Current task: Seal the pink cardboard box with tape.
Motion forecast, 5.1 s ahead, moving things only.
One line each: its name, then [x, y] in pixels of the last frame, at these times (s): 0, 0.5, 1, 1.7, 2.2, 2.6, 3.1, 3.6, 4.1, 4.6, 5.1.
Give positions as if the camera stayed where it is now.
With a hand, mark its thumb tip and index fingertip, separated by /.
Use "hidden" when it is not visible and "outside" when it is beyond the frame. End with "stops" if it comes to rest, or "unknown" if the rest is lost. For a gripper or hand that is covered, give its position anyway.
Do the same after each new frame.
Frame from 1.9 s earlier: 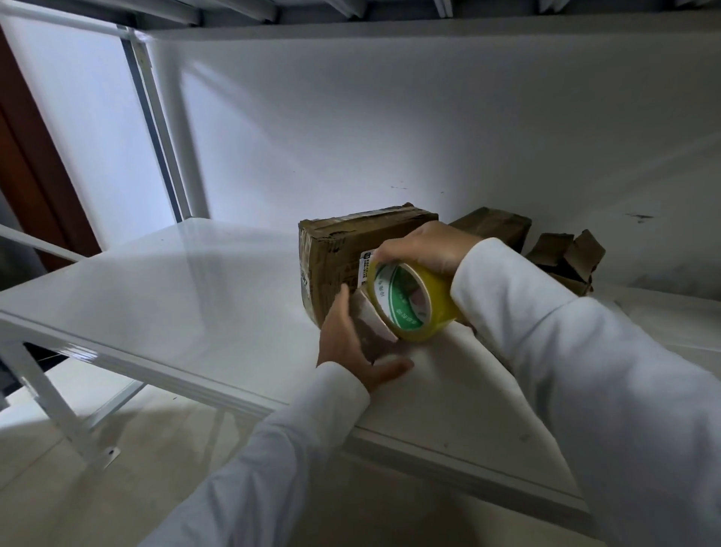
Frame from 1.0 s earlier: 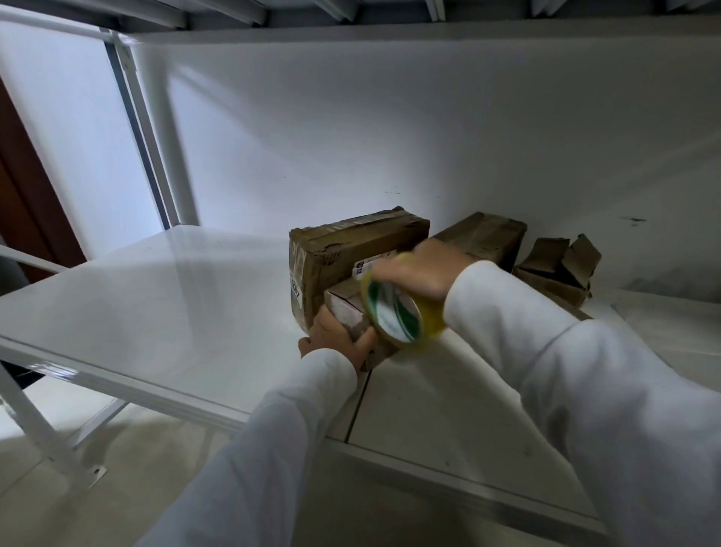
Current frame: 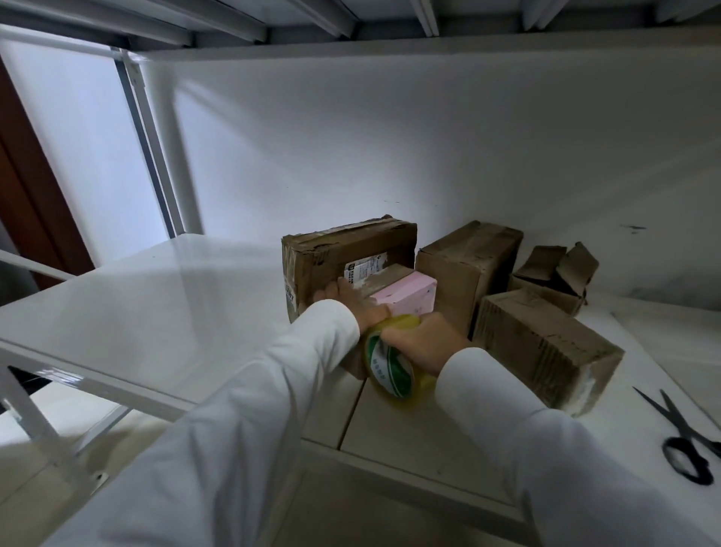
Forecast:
yellowish packing tape roll: [399, 361] [411, 376] [409, 380] [431, 326] [420, 327] [420, 334] [494, 410] [489, 416] stops
small pink and brown cardboard box: [394, 299] [394, 302] [393, 303] [397, 376] [402, 367] [405, 360] [409, 352] [395, 344] [385, 341] stops
left hand: [391, 302]/[342, 274] [388, 306]/[338, 273] [392, 319]/[341, 278] [384, 325]/[368, 356] unknown
right hand: [376, 327]/[394, 319] [378, 344]/[398, 333] [383, 342]/[403, 330] [414, 287]/[423, 285] [408, 283]/[413, 294] [405, 262]/[414, 302] [454, 337]/[465, 367] [449, 334]/[461, 364] [447, 338]/[461, 362] [448, 334]/[461, 356] [451, 333]/[462, 355]

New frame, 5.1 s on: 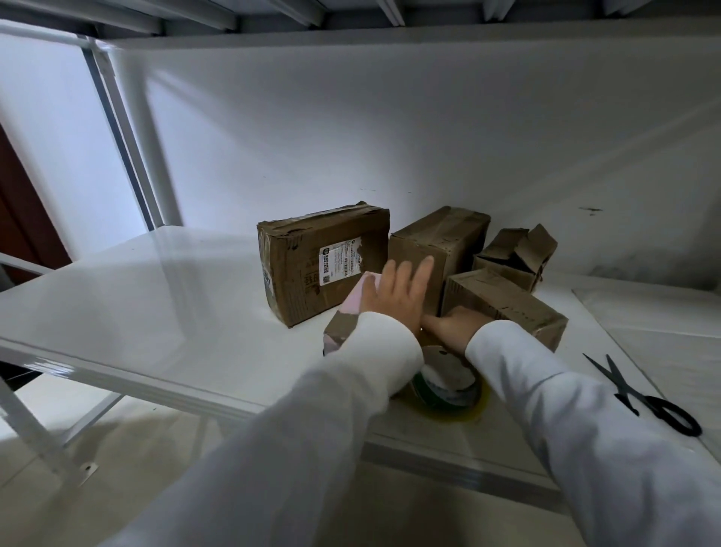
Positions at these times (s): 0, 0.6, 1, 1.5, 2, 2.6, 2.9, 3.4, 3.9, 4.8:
yellowish packing tape roll: [447, 379] [415, 320] [363, 280] [357, 282] [401, 349] [406, 373] [402, 378] [396, 380] [395, 382] [400, 374]
small pink and brown cardboard box: [354, 316] [368, 333] [393, 346] [395, 348] [385, 297] [395, 306] [412, 302] [407, 306] [411, 306] [400, 296]
left hand: [422, 309]/[424, 250] [349, 277]/[360, 304] [387, 332]/[334, 276] [392, 336]/[341, 296] [390, 329]/[343, 295] [346, 261]/[343, 273] [377, 284]/[381, 253] [361, 266]/[360, 240] [394, 271]/[409, 247] [398, 316]/[358, 287]
right hand: [414, 307]/[427, 329] [385, 289]/[399, 293] [338, 228]/[346, 265] [320, 245]/[338, 269] [353, 295]/[375, 303] [374, 351]/[388, 363] [371, 349]/[399, 343] [374, 347]/[389, 351] [363, 344]/[387, 357] [384, 330]/[391, 329]

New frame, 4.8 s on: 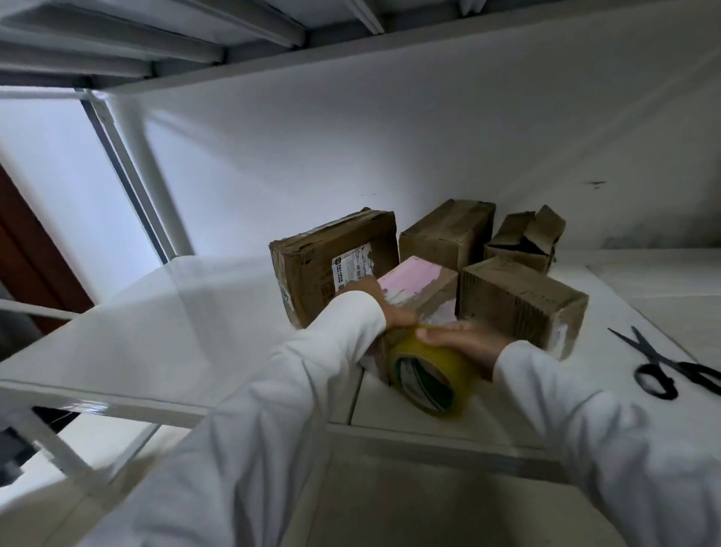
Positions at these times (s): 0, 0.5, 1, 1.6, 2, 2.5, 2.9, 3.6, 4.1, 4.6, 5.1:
yellowish packing tape roll: [429, 372] [384, 308] [425, 315] [480, 364] [478, 376] [481, 373] [494, 368] [498, 361] stops
small pink and brown cardboard box: [417, 295] [395, 363] [391, 361] [405, 333] [419, 329] [413, 331] stops
black-handled scissors: [660, 364] [660, 364] [660, 364] [660, 364] [660, 364] [660, 364] [660, 364] [660, 364] [660, 364] [661, 364] [646, 313]
left hand: [418, 316]/[374, 293] [347, 329]/[358, 348] [363, 316]/[345, 313] [369, 313]/[353, 301] [426, 306]/[425, 279] [443, 322]/[421, 288] [447, 323]/[419, 287] [460, 337]/[416, 290] [472, 336]/[410, 289] [468, 335]/[412, 290] [477, 331]/[410, 289]
right hand: [409, 332]/[414, 329] [383, 264]/[378, 289] [385, 258]/[404, 287] [436, 310]/[453, 320] [450, 318]/[455, 332] [443, 319]/[457, 338] [455, 320]/[470, 337] [469, 309]/[494, 333] [625, 236]/[604, 256] [651, 382]/[681, 378] [637, 305]/[636, 321]

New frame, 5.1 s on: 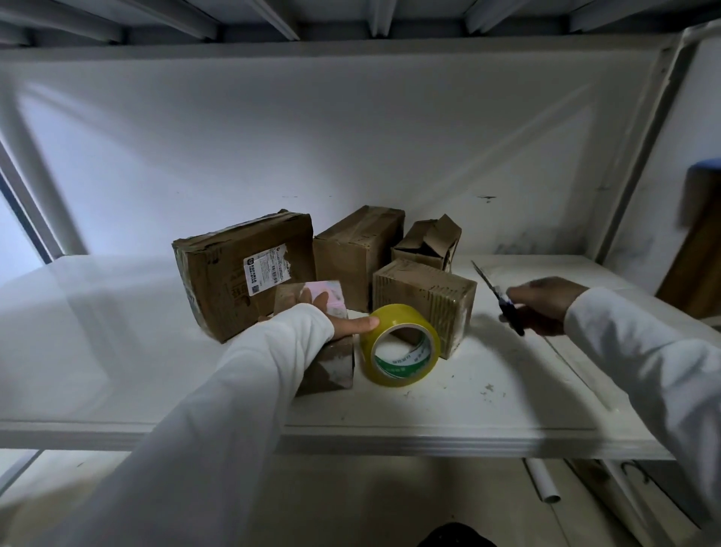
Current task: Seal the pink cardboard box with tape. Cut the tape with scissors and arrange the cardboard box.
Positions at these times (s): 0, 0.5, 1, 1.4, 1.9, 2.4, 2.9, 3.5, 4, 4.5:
black-handled scissors: [504, 303] [410, 344] [394, 366] [378, 363] [377, 367] [381, 369] [383, 362] [385, 362] [376, 369] [366, 378]
left hand: [377, 325]/[323, 289] [380, 318]/[324, 288] [378, 319]/[323, 289] [378, 316]/[324, 289] [339, 312]/[320, 290] [339, 313]/[320, 289] [337, 313]/[318, 290] [339, 314]/[322, 290] [338, 319]/[326, 300] [343, 315]/[325, 290]
right hand: [502, 298]/[502, 311] [438, 329]/[396, 363] [412, 355]/[379, 385] [357, 359]/[361, 380] [353, 378]/[367, 388] [352, 357]/[372, 387] [361, 341]/[374, 376] [366, 340]/[380, 384] [352, 337]/[359, 387] [333, 360]/[345, 397]

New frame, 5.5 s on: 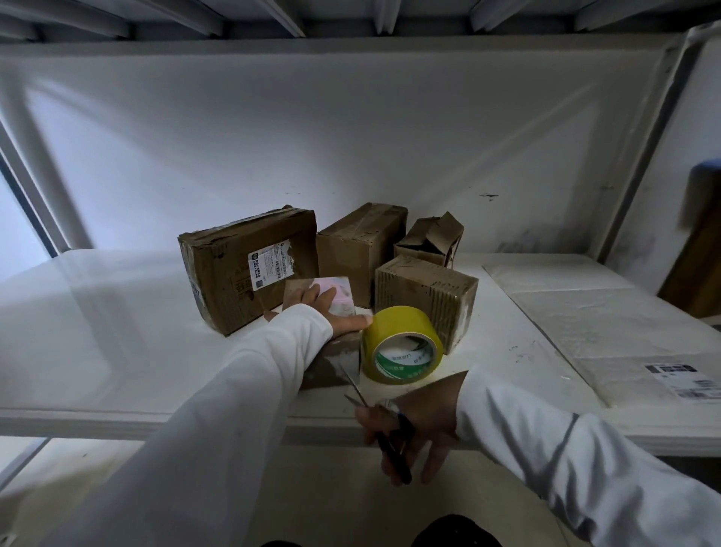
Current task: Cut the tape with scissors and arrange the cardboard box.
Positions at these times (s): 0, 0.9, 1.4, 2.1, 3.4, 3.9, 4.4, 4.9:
yellowish packing tape roll: [402, 344] [402, 344] [396, 341] [420, 345] [412, 353] [395, 334] [389, 339] [401, 351]
small pink and brown cardboard box: [324, 329] [324, 329] [326, 330] [324, 328] [285, 308] stops
black-handled scissors: [381, 426] [511, 337] stops
left hand: [368, 320]/[331, 286] [369, 321]/[331, 285] [363, 321]/[325, 284] [368, 329]/[329, 283] [386, 317]/[381, 315] [382, 317]/[381, 319] [379, 330]/[370, 329] [357, 329]/[362, 343]
right hand: [349, 412]/[361, 446] [424, 263]/[424, 268] [359, 327]/[356, 327] [383, 316]/[383, 315] [385, 321]/[385, 300] [380, 348]/[385, 306] [380, 359]/[379, 314] [368, 360]/[381, 315]

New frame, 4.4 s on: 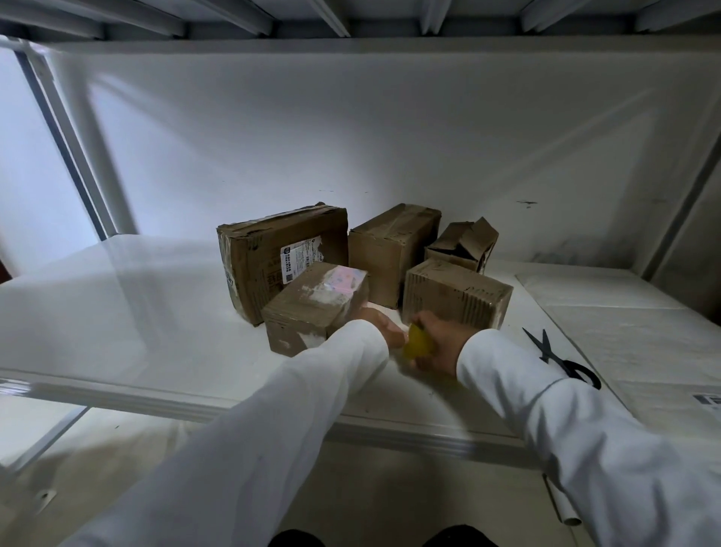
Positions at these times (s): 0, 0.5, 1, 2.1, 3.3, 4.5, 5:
yellowish packing tape roll: [421, 343] [438, 358] [433, 362] [425, 359] stops
left hand: [406, 333]/[396, 331] [384, 330]/[388, 345] [382, 323]/[391, 332] [416, 333]/[410, 319] [401, 315]/[409, 321] [425, 334]/[413, 338] [424, 331]/[411, 325]
right hand: [405, 362]/[407, 317] [393, 362]/[409, 318] [410, 329]/[407, 336] [409, 363]/[410, 303] [419, 374]/[407, 304] [410, 371]/[407, 304] [406, 367]/[403, 304]

